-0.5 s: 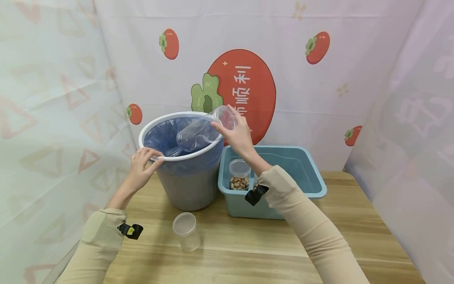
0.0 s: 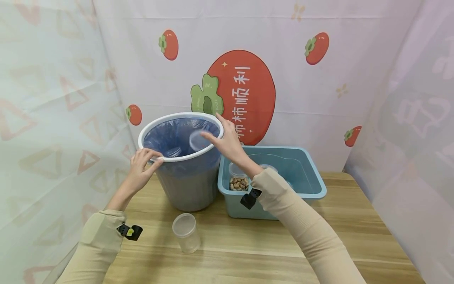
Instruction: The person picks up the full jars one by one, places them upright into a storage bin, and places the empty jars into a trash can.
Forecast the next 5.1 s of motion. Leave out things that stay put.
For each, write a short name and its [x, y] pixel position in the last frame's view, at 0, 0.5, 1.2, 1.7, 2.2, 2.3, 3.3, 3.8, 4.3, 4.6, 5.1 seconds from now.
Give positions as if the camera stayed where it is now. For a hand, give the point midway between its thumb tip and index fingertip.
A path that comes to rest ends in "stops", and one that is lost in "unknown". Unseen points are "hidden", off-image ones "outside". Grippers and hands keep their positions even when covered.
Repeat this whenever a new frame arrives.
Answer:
empty clear plastic jar: [186, 233] [186, 233] [186, 233] [186, 233] [186, 233] [186, 233] [185, 234] [186, 234] [190, 227] [193, 219] [199, 202]
right hand: [209, 122] [207, 138] [198, 164] [190, 187] [185, 206] [184, 209] [180, 230] [179, 232] [184, 222] [188, 212] [199, 193]

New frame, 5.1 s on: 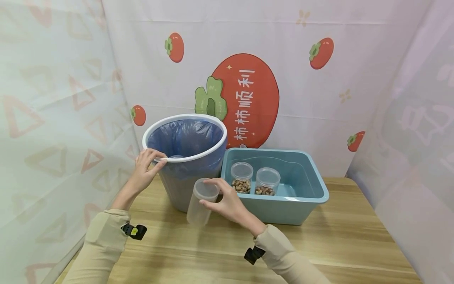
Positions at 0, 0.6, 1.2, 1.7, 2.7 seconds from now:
empty clear plastic jar: [202, 203] [211, 187] [217, 169] [217, 150] [211, 132]
right hand: [202, 194] [215, 176] [228, 155] [233, 138] [221, 121]

